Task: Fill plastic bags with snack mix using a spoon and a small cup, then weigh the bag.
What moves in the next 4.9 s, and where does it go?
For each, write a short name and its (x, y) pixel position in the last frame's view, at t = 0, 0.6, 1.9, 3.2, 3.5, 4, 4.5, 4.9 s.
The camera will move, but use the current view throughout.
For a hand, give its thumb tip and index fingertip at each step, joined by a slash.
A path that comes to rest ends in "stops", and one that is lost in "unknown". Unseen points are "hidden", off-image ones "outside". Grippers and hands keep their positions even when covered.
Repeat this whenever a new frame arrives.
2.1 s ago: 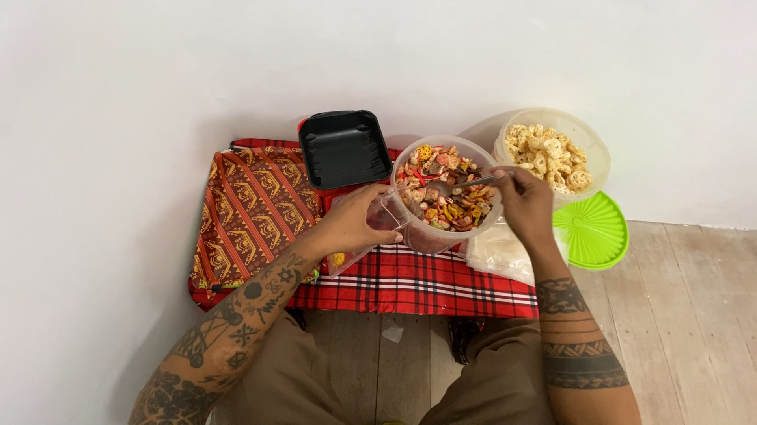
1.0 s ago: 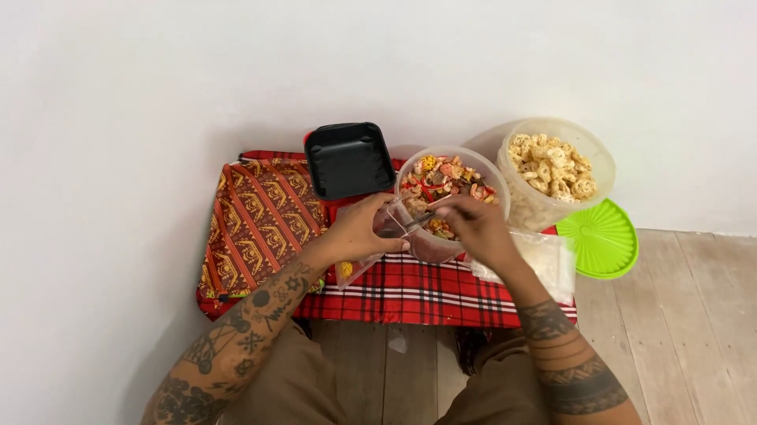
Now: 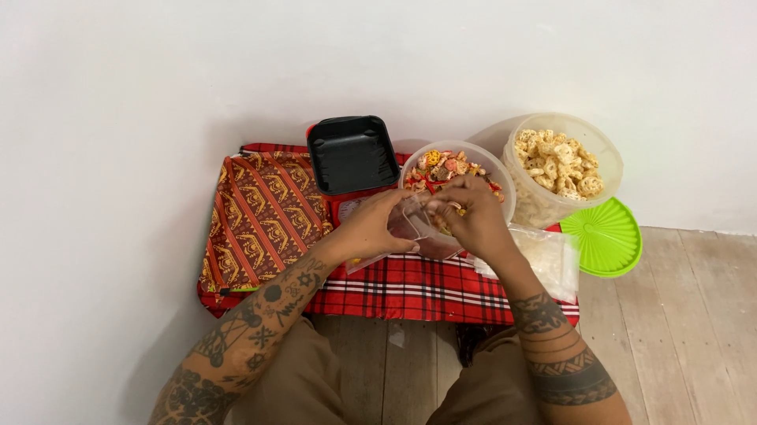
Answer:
metal spoon: (420, 209) (420, 209) (505, 200) (474, 199) stops
clear plastic bag with snack mix: (386, 233) (382, 232) (379, 230) (354, 190) (349, 189) (354, 188) (348, 185) (341, 176)
left hand: (414, 253)/(415, 196) (410, 249)/(409, 193) (407, 247)/(400, 193) (382, 173)/(333, 160) (374, 174)/(324, 155) (378, 178)/(328, 157) (368, 156)/(318, 141) (372, 164)/(313, 140)
right hand: (431, 206)/(429, 201) (431, 206)/(431, 203) (540, 177)/(542, 174) (353, 267)/(359, 241) (342, 291)/(341, 261) (356, 280)/(360, 235) (389, 217)/(405, 199) (376, 220)/(372, 210)

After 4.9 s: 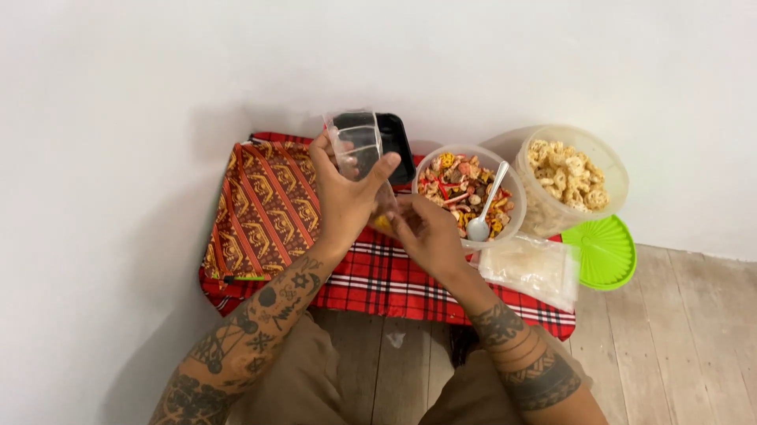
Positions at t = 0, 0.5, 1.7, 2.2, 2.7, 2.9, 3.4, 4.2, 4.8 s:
clear plastic bag with snack mix: (364, 169) (378, 110) (374, 130) stops
left hand: (402, 159)/(340, 131) (378, 168)/(334, 116) (418, 190)/(398, 139) (375, 181)/(418, 165) (398, 220)/(410, 183) (412, 224)/(416, 186) (436, 201)/(424, 168) (442, 199)/(420, 165) (424, 180)/(424, 167)
right hand: (393, 216)/(391, 205) (398, 141)/(401, 136) (423, 175)/(423, 141) (388, 246)/(396, 172) (428, 213)/(426, 179) (424, 218)/(425, 187) (438, 204)/(427, 183) (445, 197)/(434, 178) (434, 190)/(428, 172)

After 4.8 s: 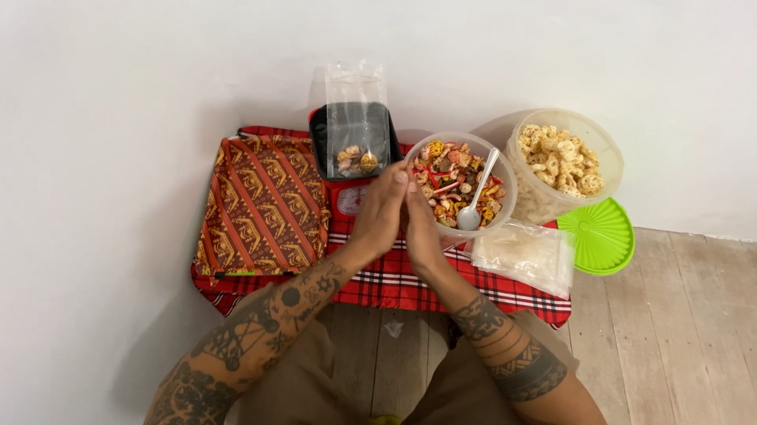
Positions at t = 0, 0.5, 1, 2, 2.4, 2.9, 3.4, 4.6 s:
clear plastic bag with snack mix: (357, 122) (357, 122) (356, 121) (397, 96) (424, 163) (417, 176) (382, 184) (389, 227)
left hand: (405, 173)/(408, 159) (357, 148)/(339, 130) (354, 146)/(340, 139) (367, 166)/(360, 127) (374, 190)/(376, 164) (384, 192)/(378, 165) (406, 204)/(351, 141) (423, 232)/(408, 185)
right hand: (417, 183)/(413, 164) (395, 185)/(399, 159) (391, 182)/(398, 157) (424, 173)/(428, 154) (464, 175)/(452, 179) (465, 170)/(451, 163) (404, 193)/(405, 185) (496, 158)/(498, 165)

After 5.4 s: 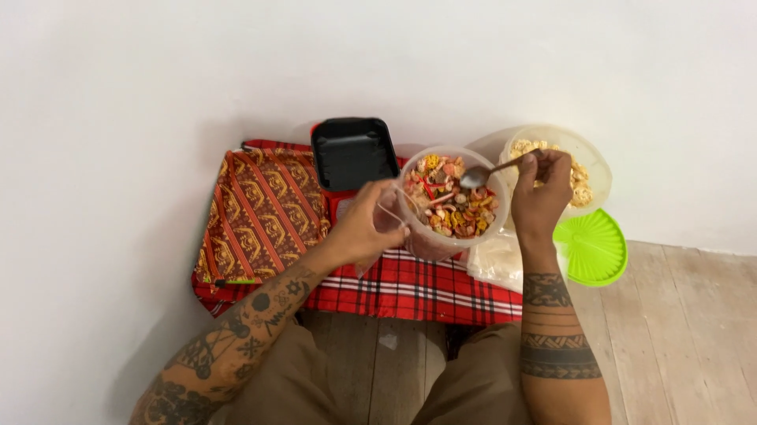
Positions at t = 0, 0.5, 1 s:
metal spoon: (500, 166) (484, 188) (493, 192)
left hand: (406, 236)/(398, 184) (391, 199)/(376, 162) (390, 189)/(387, 163)
right hand: (535, 155)/(539, 156) (500, 179)/(494, 180) (523, 177)/(508, 183)

